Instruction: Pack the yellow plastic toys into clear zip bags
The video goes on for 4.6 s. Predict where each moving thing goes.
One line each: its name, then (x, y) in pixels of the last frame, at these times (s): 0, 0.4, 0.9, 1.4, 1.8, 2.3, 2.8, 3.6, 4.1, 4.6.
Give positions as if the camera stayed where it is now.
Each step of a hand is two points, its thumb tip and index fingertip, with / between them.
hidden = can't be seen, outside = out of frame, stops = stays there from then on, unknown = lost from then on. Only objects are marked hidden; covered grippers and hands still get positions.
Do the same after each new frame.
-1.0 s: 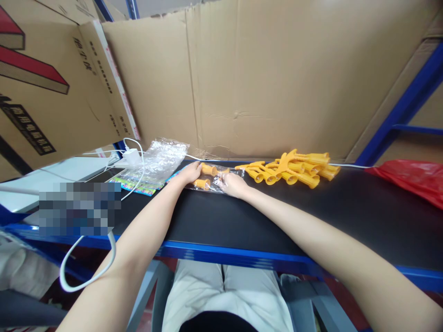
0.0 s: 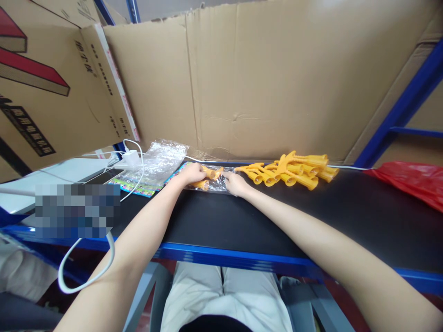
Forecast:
yellow plastic toy: (251, 168) (251, 168) (251, 168) (251, 168) (251, 168) (251, 168) (248, 169) (250, 168) (255, 156) (238, 178)
right hand: (227, 180)/(219, 174) (225, 178)/(220, 173) (219, 182)/(212, 180) (218, 182)/(212, 181) (218, 182)/(210, 180) (223, 179)/(217, 179) (246, 170)/(245, 169) (251, 169)/(253, 160) (251, 158)/(256, 150) (241, 183)/(236, 178)

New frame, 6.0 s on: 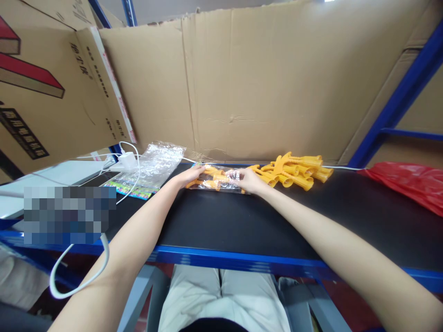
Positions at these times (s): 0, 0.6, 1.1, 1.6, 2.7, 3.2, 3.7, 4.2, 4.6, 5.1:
yellow plastic toy: (264, 176) (264, 176) (257, 175) (251, 174) (246, 168) (250, 170) (248, 168) (236, 173) (232, 175) (232, 176)
left hand: (206, 168)/(209, 171) (205, 166)/(207, 168) (202, 170)/(204, 166) (195, 169)/(197, 164) (200, 172)/(204, 167) (204, 168)/(207, 168) (204, 164)/(210, 168) (206, 163)/(214, 167) (211, 164)/(215, 168) (212, 165)/(215, 166)
right hand: (228, 181)/(225, 177) (236, 182)/(244, 186) (246, 171)/(245, 175) (254, 180)/(251, 171) (248, 159)/(246, 158) (257, 158)/(258, 163) (253, 163)/(250, 167) (242, 168)/(232, 176) (235, 176)/(232, 177) (237, 178)/(240, 178)

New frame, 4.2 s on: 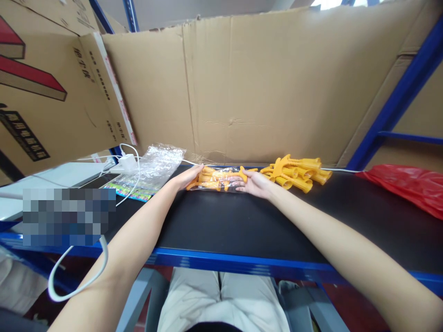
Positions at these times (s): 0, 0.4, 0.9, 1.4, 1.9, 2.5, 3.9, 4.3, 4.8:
clear zip bag with colorful header: (217, 179) (217, 180) (221, 180) (222, 180) (220, 179) (214, 189) (220, 197) stops
left hand: (206, 165)/(214, 169) (211, 166)/(215, 170) (212, 167)/(215, 168) (213, 167)/(216, 167) (211, 173)/(215, 174) (205, 163)/(202, 173) (211, 176)/(206, 179) (207, 176)/(206, 176) (211, 174)/(209, 175)
right hand: (241, 170)/(232, 178) (235, 178)/(231, 179) (237, 180)/(239, 180) unknown

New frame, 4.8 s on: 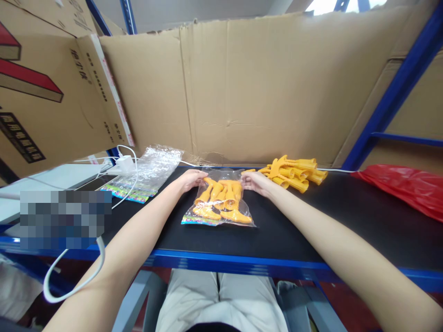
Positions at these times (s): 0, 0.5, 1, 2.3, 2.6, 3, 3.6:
clear zip bag with colorful header: (219, 199) (220, 199) (219, 202) (210, 199) (210, 200) (210, 200) (216, 202)
left hand: (209, 175)/(207, 176) (206, 179)/(206, 175) (201, 181)/(204, 178) (204, 178)/(202, 174) (205, 179)/(204, 179) (205, 170)/(206, 172) (208, 165)/(211, 168)
right hand: (241, 179)/(242, 178) (239, 180)/(239, 179) (239, 181)/(240, 180) (234, 181)/(239, 188) (233, 184)/(238, 190) (229, 181)/(236, 183) (228, 181)/(225, 179)

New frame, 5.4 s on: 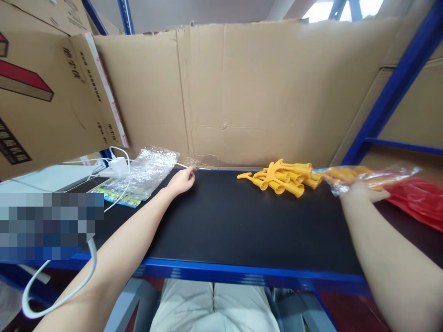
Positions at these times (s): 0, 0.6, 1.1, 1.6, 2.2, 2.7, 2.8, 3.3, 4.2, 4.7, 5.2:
clear zip bag with colorful header: hidden (340, 183) (330, 182) (337, 184) (329, 182) stops
clear zip bag with colorful header: hidden hidden hidden hidden (146, 173) (146, 173) (143, 174) (144, 173) (169, 164) (191, 175) (189, 178)
yellow plastic toy: (251, 179) (251, 179) (251, 179) (251, 179) (251, 179) (251, 179) (251, 179) (251, 179) (251, 179) (251, 179) (232, 172)
left hand: (193, 177)/(198, 172) (193, 180)/(199, 174) (194, 181)/(200, 175) (195, 181)/(201, 176) (196, 181)/(201, 178) (175, 174)/(170, 160) (172, 179)/(163, 164) (167, 179)/(166, 171) (186, 175)/(195, 167) (196, 186)/(204, 191) (211, 186)/(203, 188)

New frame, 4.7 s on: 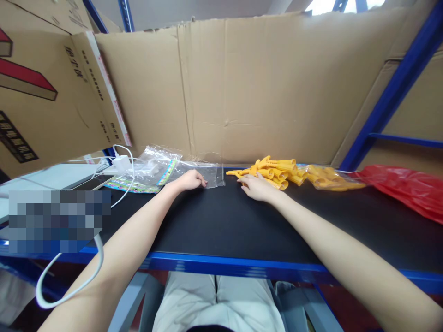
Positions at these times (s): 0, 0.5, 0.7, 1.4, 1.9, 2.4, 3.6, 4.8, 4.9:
clear zip bag with colorful header: (194, 172) (192, 175) (192, 174) (201, 175) (202, 174) (206, 173) (224, 183) stops
yellow plastic toy: (238, 173) (234, 168) (229, 178) (229, 178) (228, 182) (229, 180) hidden (210, 184) (210, 185)
left hand: (198, 183)/(206, 188) (214, 183)/(205, 186) (210, 185)/(205, 188) (215, 183)/(215, 186) (221, 182)/(219, 185) (227, 184)/(226, 185) (200, 175)/(200, 169) (201, 178)/(199, 176) (200, 177)/(198, 173)
right hand: (243, 186)/(238, 182) (243, 173)/(238, 166) (237, 180)/(233, 174) (227, 182)/(227, 175) (224, 187)/(224, 184) (225, 187)/(224, 180) unknown

